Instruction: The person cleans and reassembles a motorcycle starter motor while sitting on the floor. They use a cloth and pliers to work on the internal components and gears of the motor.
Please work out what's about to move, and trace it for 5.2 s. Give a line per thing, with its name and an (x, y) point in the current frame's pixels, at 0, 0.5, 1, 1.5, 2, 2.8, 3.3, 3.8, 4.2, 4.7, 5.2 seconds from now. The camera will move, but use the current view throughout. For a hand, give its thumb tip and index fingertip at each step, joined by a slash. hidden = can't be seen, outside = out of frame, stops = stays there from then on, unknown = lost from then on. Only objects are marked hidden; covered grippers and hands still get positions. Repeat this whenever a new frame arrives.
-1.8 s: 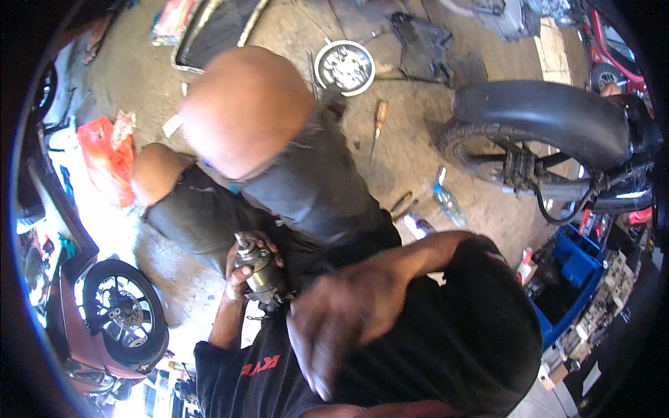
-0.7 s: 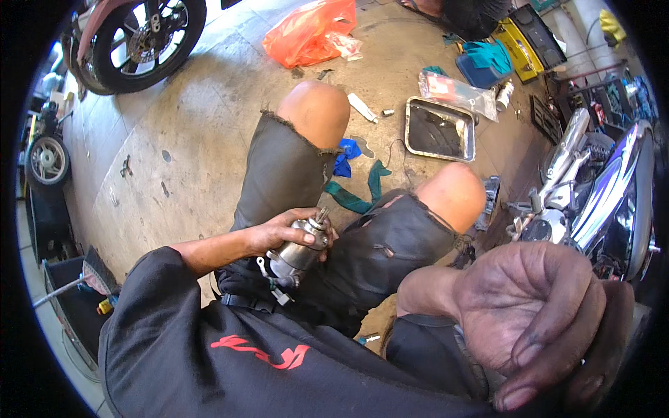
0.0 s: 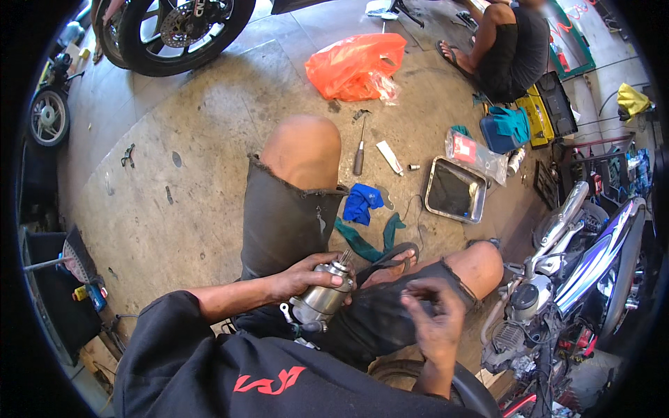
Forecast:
silver starter motor: (323, 297) (307, 313) (306, 307) (305, 297) (323, 284) (358, 257) (371, 262) (369, 263) (369, 261) (367, 260) (363, 257)
left hand: (343, 285)/(353, 276) (332, 317)/(339, 297) (324, 311)/(331, 291) (324, 294)/(326, 278) (349, 280)/(348, 263) (378, 244)/(369, 242) (392, 252)/(381, 249) (390, 252)/(379, 251) (388, 249)/(378, 247) (388, 245)/(378, 246) (383, 240)/(375, 241)
right hand: (404, 299)/(414, 287) (343, 313)/(343, 303) (345, 311)/(333, 300) (340, 296)/(329, 282) (361, 277)/(356, 267) (390, 252)/(388, 238) (399, 259)/(397, 252) (397, 260)/(395, 253) (395, 258)/(393, 247) (395, 258)/(393, 245) (391, 251)/(390, 241)

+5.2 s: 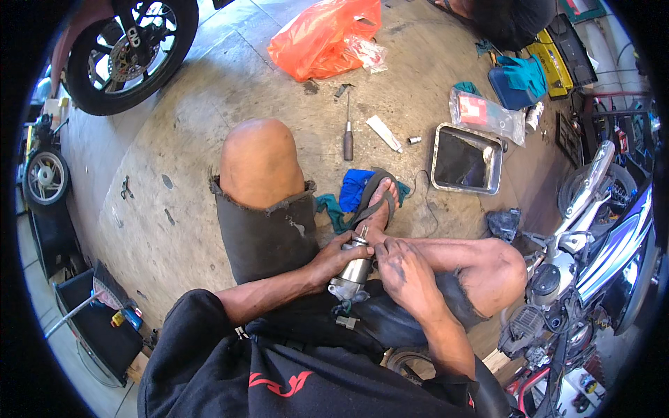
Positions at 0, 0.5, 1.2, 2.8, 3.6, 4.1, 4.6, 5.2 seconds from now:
silver starter motor: (353, 269) (340, 272) (373, 177) (340, 202) (322, 316) (316, 324) stops
green-handled needle-nose pliers: hidden hidden hidden hidden (480, 262) (429, 295) (364, 295) (348, 298)
left hand: (373, 249)/(369, 245) (356, 240)/(364, 240) (385, 152)/(383, 165) (341, 186)/(355, 195) (339, 326)/(348, 305) (334, 332)/(342, 315) (330, 337)/(341, 318) (330, 338)/(343, 319)
right hand: (383, 262)/(382, 248) (459, 240)/(452, 208) (498, 90)/(500, 82) unknown

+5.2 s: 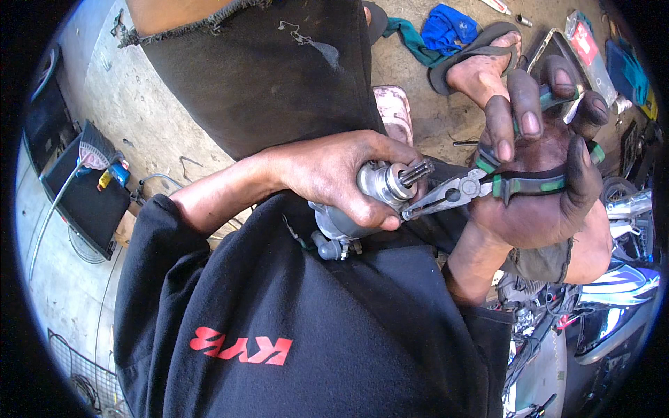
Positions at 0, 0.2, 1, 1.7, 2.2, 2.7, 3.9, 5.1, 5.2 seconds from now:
green-handled needle-nose pliers: (486, 183) (481, 173) (484, 167) (506, 181) (462, 220) (445, 218) (430, 241) (442, 239) (442, 238)
left hand: (388, 235)/(410, 202) (392, 225)/(407, 192) (402, 214)/(412, 185) (408, 204)/(415, 177) (368, 229)/(432, 170) (383, 218)/(427, 174) (379, 257)/(407, 190) (383, 253)/(398, 181) (385, 252)/(400, 180)
right hand: (588, 174)/(602, 108) (569, 120)/(569, 74) (588, 165)/(564, 44) (582, 144)/(577, 86) (437, 225)/(426, 200) (420, 224)/(415, 208) (414, 232)/(409, 213) (417, 230)/(410, 215) (419, 232)/(410, 214)

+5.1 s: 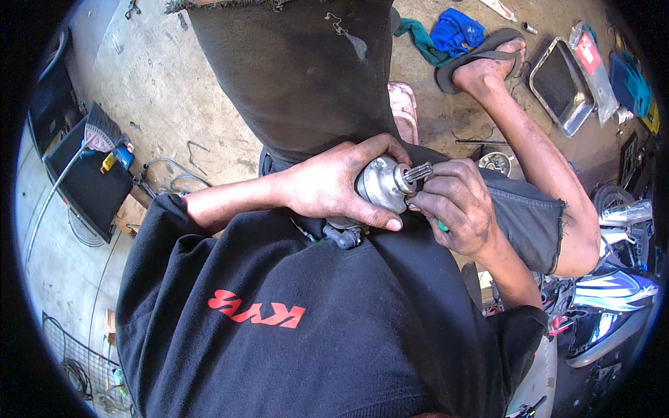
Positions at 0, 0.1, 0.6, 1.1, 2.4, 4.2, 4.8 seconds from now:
silver starter motor: (373, 192) (374, 192) (375, 200) (364, 187) (364, 193) (368, 207) (372, 206)
green-handled needle-nose pliers: (444, 222) (444, 221) (532, 195) (503, 213) (467, 190) (459, 207) (462, 202)
left hand: (390, 231)/(405, 167) (392, 231)/(407, 166) (394, 232)/(422, 174) (387, 213)/(414, 169) (371, 193)/(391, 169) (365, 213)/(390, 185) (373, 220)/(394, 191)
right hand: (422, 213)/(416, 198) (423, 215)/(416, 197) (560, 179)/(564, 155) (503, 236)/(501, 201) (472, 202)/(470, 159) (470, 232)/(469, 185) (476, 215)/(449, 179)

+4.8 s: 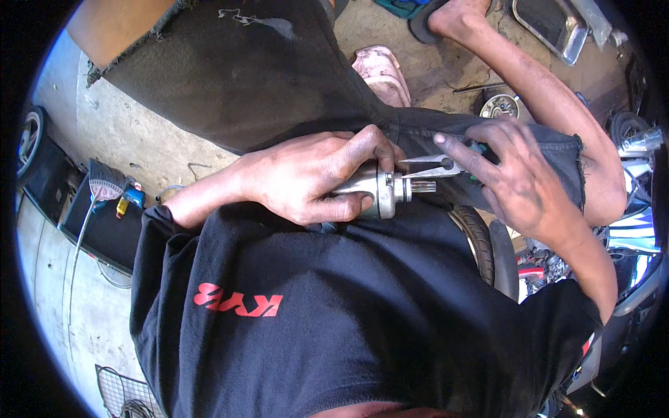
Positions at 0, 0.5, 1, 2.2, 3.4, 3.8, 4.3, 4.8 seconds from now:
silver starter motor: (361, 191) (360, 193) (355, 190) (352, 188) (348, 196) (344, 207) (349, 207) (349, 197)
green-handled needle-nose pliers: (465, 163) (464, 167) (463, 162) (463, 131) (451, 178) (452, 215) (458, 206) (457, 169)
left hand: (364, 206)/(381, 168) (363, 205)/(380, 167) (359, 194)/(382, 164) (357, 177)/(379, 149) (350, 203)/(371, 169) (349, 224)/(375, 192) (345, 224)/(378, 197) (349, 209)/(376, 172)
right hand: (486, 174)/(444, 140) (466, 172)/(436, 152) (455, 165)/(428, 154) (469, 129)/(428, 113) (467, 191)/(454, 162) (451, 239)/(450, 221) (457, 227)/(440, 197) (466, 178)/(441, 138)

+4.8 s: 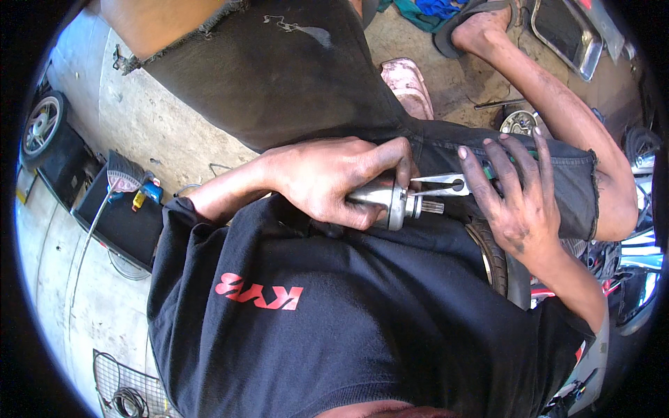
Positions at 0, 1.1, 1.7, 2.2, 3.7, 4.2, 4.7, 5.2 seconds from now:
silver starter motor: (372, 205) (372, 194) (372, 196) (373, 192) (370, 193) (371, 190) (375, 182) (377, 173)
green-handled needle-nose pliers: (477, 182) (469, 171) (470, 183) (478, 174) (465, 175) (456, 198) (503, 184) (498, 207)
left hand: (372, 216)/(400, 181) (380, 201)/(398, 166) (379, 208)/(398, 176) (381, 204)/(399, 171) (381, 204)/(396, 169) (382, 210)/(394, 171) (382, 206)/(407, 155) (373, 213)/(396, 137)
right hand: (485, 191)/(463, 151) (474, 180)/(447, 145) (479, 191)/(459, 154) (485, 183)/(470, 144) (472, 184)/(461, 157) (467, 214)/(454, 193) (507, 192)/(490, 157) (441, 195)/(459, 180)

